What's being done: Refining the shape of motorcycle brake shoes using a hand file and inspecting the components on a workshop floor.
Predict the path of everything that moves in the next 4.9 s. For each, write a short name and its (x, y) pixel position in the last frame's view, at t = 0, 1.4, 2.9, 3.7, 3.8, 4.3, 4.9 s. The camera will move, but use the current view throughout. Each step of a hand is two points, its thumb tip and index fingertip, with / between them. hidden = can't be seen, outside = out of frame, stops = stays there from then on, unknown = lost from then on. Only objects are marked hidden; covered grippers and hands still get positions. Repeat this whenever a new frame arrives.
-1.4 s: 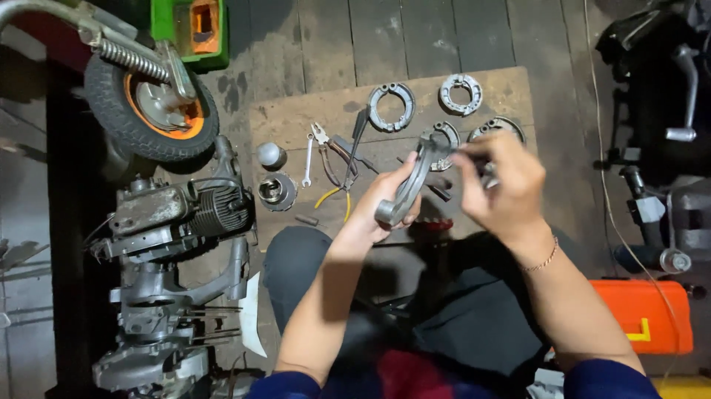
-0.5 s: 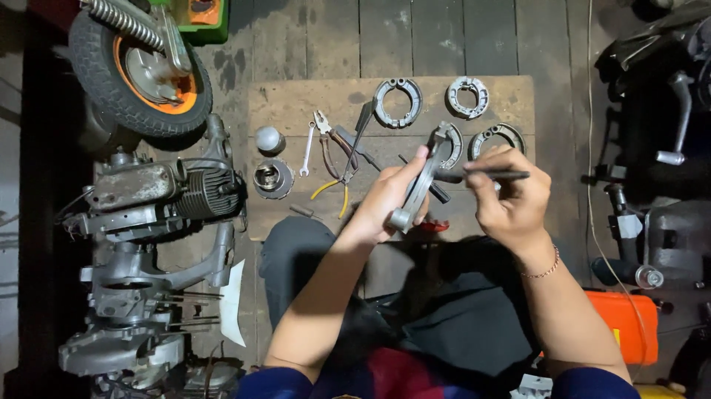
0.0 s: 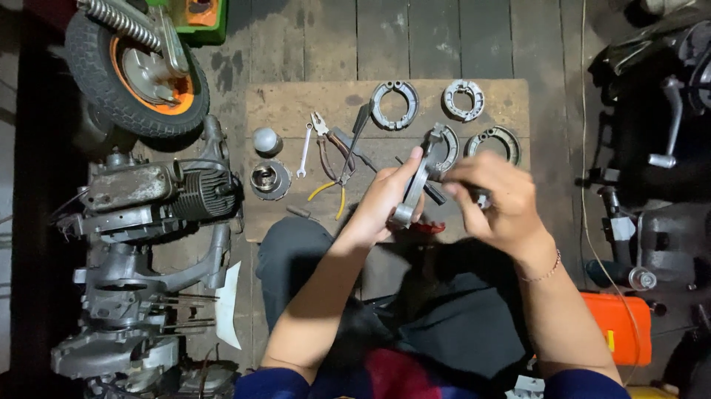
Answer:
curved grey metal brake shoe: (419, 181) (417, 189) (421, 187) (418, 187) (420, 193) (416, 183) (413, 197)
small wire brush with dark handle: (461, 184) (463, 195) (470, 184) (455, 212) (464, 193) (451, 215) (447, 238)
right hand: (454, 172)/(450, 172) (454, 177)/(453, 186) (464, 166)/(459, 174) (441, 194)/(441, 206) (459, 176)/(454, 186) (433, 210)/(433, 221) (437, 211)/(439, 225)

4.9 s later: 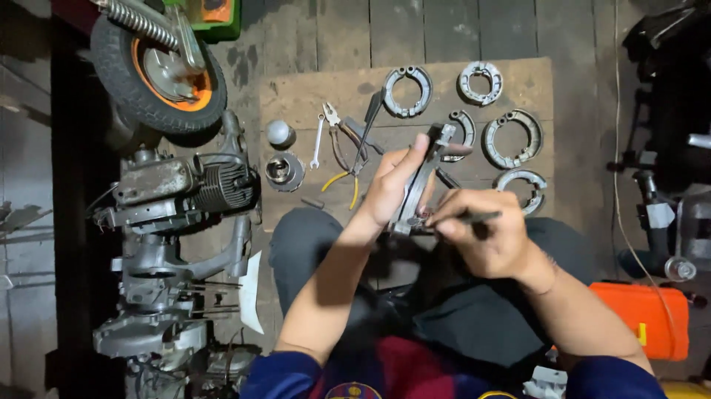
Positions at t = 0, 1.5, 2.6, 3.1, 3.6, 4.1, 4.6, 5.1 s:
curved grey metal brake shoe: (421, 180) (397, 158) (406, 163) (403, 168) (413, 164) (427, 169) stops
small wire brush with dark handle: (455, 221) (519, 150) (523, 154) (496, 160) (475, 182) (458, 197) (449, 206) (451, 208)
left hand: (419, 135)/(430, 193) (383, 122)/(444, 135) (376, 123)/(436, 148) (399, 127)/(420, 137) (366, 118)/(425, 117) (375, 126)/(430, 100) (386, 129)/(443, 128) (389, 132)/(434, 138)
right hand: (444, 193)/(447, 208) (525, 141)/(522, 137) (531, 143)/(523, 140) (502, 151)/(502, 147) (463, 173)/(467, 176) (442, 191)/(449, 200) (436, 201)/(444, 200) (438, 193)/(447, 202)

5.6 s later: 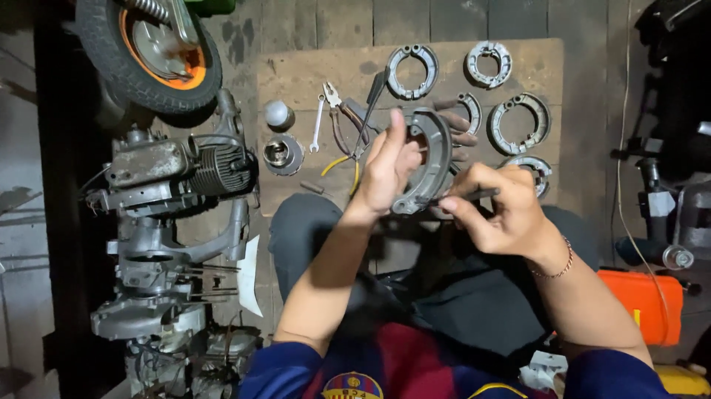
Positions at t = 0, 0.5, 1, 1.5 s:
small wire brush with dark handle: (462, 198) (465, 193) (464, 185) (471, 187)
left hand: (398, 104)/(429, 139) (386, 97)/(453, 101) (396, 99)/(444, 112) (396, 110)/(451, 98)

